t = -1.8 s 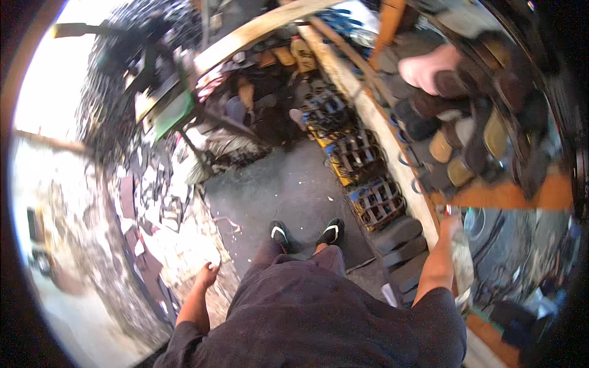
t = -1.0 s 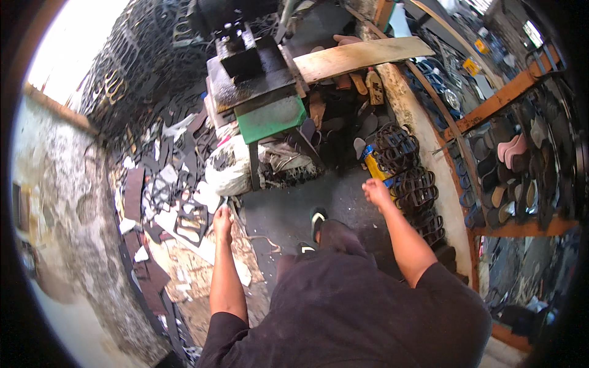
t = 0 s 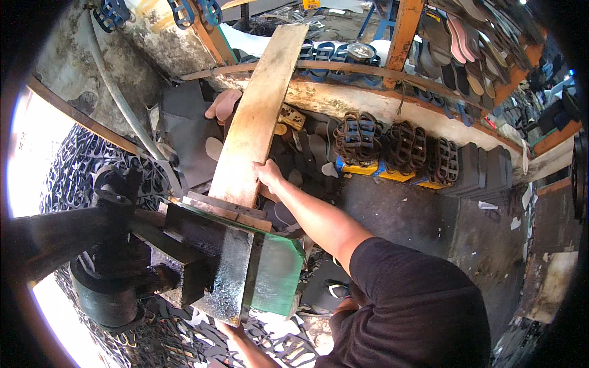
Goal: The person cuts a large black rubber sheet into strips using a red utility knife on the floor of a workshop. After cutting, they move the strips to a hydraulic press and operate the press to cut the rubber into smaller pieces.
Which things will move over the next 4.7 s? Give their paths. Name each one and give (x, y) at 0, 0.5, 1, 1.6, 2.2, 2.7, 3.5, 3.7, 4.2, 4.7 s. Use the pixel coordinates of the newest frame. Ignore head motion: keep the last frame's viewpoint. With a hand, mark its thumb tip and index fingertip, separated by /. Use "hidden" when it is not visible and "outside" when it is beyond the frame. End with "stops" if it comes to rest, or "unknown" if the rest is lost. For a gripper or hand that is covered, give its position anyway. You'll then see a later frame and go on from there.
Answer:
stack of black rubber strips: hidden hidden hidden (503, 318) (503, 318) (503, 318) (503, 318) (503, 318) (503, 318) (515, 308)
light wooden plank: (260, 110) (249, 122) (255, 109) stops
left hand: (216, 313)/(217, 306) (224, 322)/(223, 316) (215, 302)/(216, 298) (320, 281)/(317, 282) (428, 233)/(420, 231) (506, 207)/(503, 203) (526, 226)/(523, 220) (529, 233)/(528, 228) (515, 289)/(512, 286) (515, 298)/(511, 294)
right hand: (252, 163)/(255, 170) (245, 181)/(253, 185) (362, 235)/(364, 237) (443, 306)/(441, 311) (473, 329)/(470, 332) (463, 323)/(461, 324) (494, 324)/(491, 326) (499, 314)/(497, 315) (487, 321)/(486, 319) unknown

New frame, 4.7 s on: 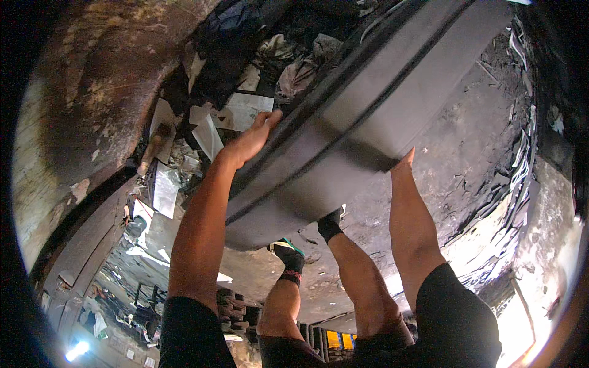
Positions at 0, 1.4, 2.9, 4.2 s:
stack of black rubber strips: (345, 129) (455, 239) outside (495, 340)
left hand: (279, 114)/(271, 115) outside/(208, 321) unknown

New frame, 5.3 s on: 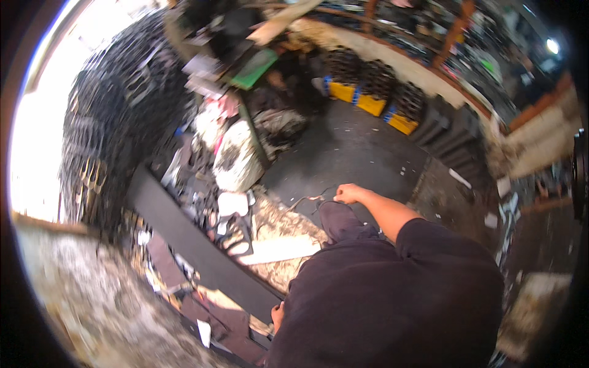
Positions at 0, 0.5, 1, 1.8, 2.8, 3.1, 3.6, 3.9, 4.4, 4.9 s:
black rubber strip: hidden hidden hidden hidden hidden hidden (204, 247) (205, 245) (185, 292) (148, 247)
left hand: (283, 301)/(279, 303) (257, 213)/(254, 213) (283, 155)/(282, 153) (329, 137)/(318, 140) (292, 277)/(292, 283) (269, 269)/(269, 278) (240, 274)/(233, 288) (232, 283)/(227, 295) (221, 313)/(217, 322) (231, 284)/(229, 294)
right hand: (332, 199)/(338, 199) (405, 167)/(409, 176) (400, 141)/(401, 150) (416, 119)/(419, 121) (273, 162)/(275, 160) (230, 193)/(234, 189) (190, 227)/(195, 220) (181, 220)/(188, 212) (179, 260)/(179, 252) (196, 233)/(207, 230)

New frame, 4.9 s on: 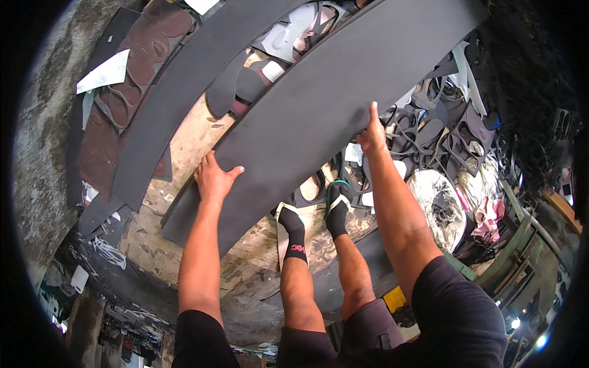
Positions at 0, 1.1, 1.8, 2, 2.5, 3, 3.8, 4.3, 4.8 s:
black rubber strip: (308, 120) (219, 41) (334, 30) stops
black rubber strip: hidden (292, 127) (356, 79) (372, 92) (499, 320) (470, 336) (492, 295) (481, 309) (481, 309)
metal sole cutting die: hidden hidden hidden hidden hidden hidden (404, 346) (397, 347) (392, 329)
metal sole cutting die: hidden hidden hidden hidden hidden hidden (409, 340) (400, 340) (386, 325)
left hand: (240, 170)/(212, 152) (88, 203)/(61, 184) (303, 191)/(311, 193) (231, 262)/(241, 232) unknown
right hand: (375, 104)/(362, 113) (336, 1)/(318, 18) (375, 100)/(362, 102) (451, 185)/(422, 159) (485, 358)/(494, 342) (460, 341)/(461, 335) (419, 321)/(415, 321) (383, 328)/(378, 327) (374, 325)/(371, 325)

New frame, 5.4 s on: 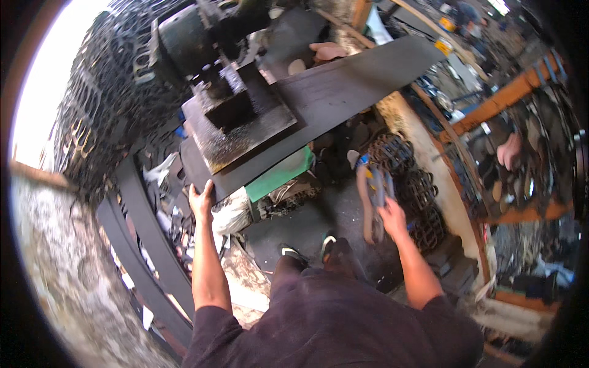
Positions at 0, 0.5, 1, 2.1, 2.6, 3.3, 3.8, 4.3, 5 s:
black rubber strip: (318, 106) (312, 119) (289, 151) (294, 148) (290, 152) (305, 130) (306, 94) (296, 111) (296, 111)
metal sole cutting die: (383, 195) (321, 94) (290, 102) (189, 175) (197, 176) (213, 178) (252, 159) hidden hidden
metal sole cutting die: (368, 202) (308, 102) (313, 92) stops
long metal press lever: (253, 11) (253, 11) (253, 11) (253, 11) (253, 11) (253, 11) (253, 11) (253, 11) (345, 170)
left hand: (209, 183)/(195, 182) (210, 188)/(201, 191) (199, 185)/(200, 185) (208, 169)/(207, 166) (211, 170)/(207, 162) (218, 166)/(212, 160) (186, 161)/(193, 160) (129, 38)/(120, 16) (331, 216)/(342, 193)
right hand: (378, 207)/(383, 197) (319, 101)/(326, 93) (301, 138)/(309, 125) (229, 204)/(240, 179) (240, 206)/(246, 182) (263, 197)/(267, 172) (269, 163)/(283, 145) (272, 69)/(293, 45) (343, 201)/(377, 200)

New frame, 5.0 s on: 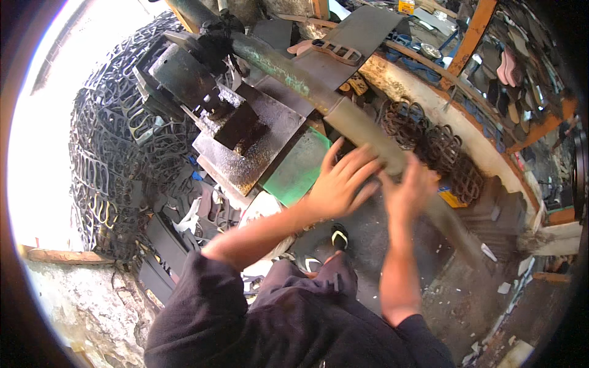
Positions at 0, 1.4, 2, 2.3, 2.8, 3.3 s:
black rubber strip: (308, 78) (308, 78) (302, 119) (292, 148) (289, 155) (301, 137)
metal sole cutting die: hidden (262, 171) (327, 70) (246, 192) (247, 205) (271, 191)
long metal press lever: (368, 138) hidden hidden hidden outside hidden
left hand: (373, 191)/(375, 163) (260, 196)/(230, 193) (253, 207)/(250, 206) (250, 222)/(251, 220) (251, 220)/(255, 216) (249, 189)/(242, 180)
right hand: (379, 171)/(411, 155) (279, 208)/(297, 171) (322, 106)/(333, 97) (273, 234)/(275, 206) (263, 233)/(266, 214) (288, 214)/(292, 180)

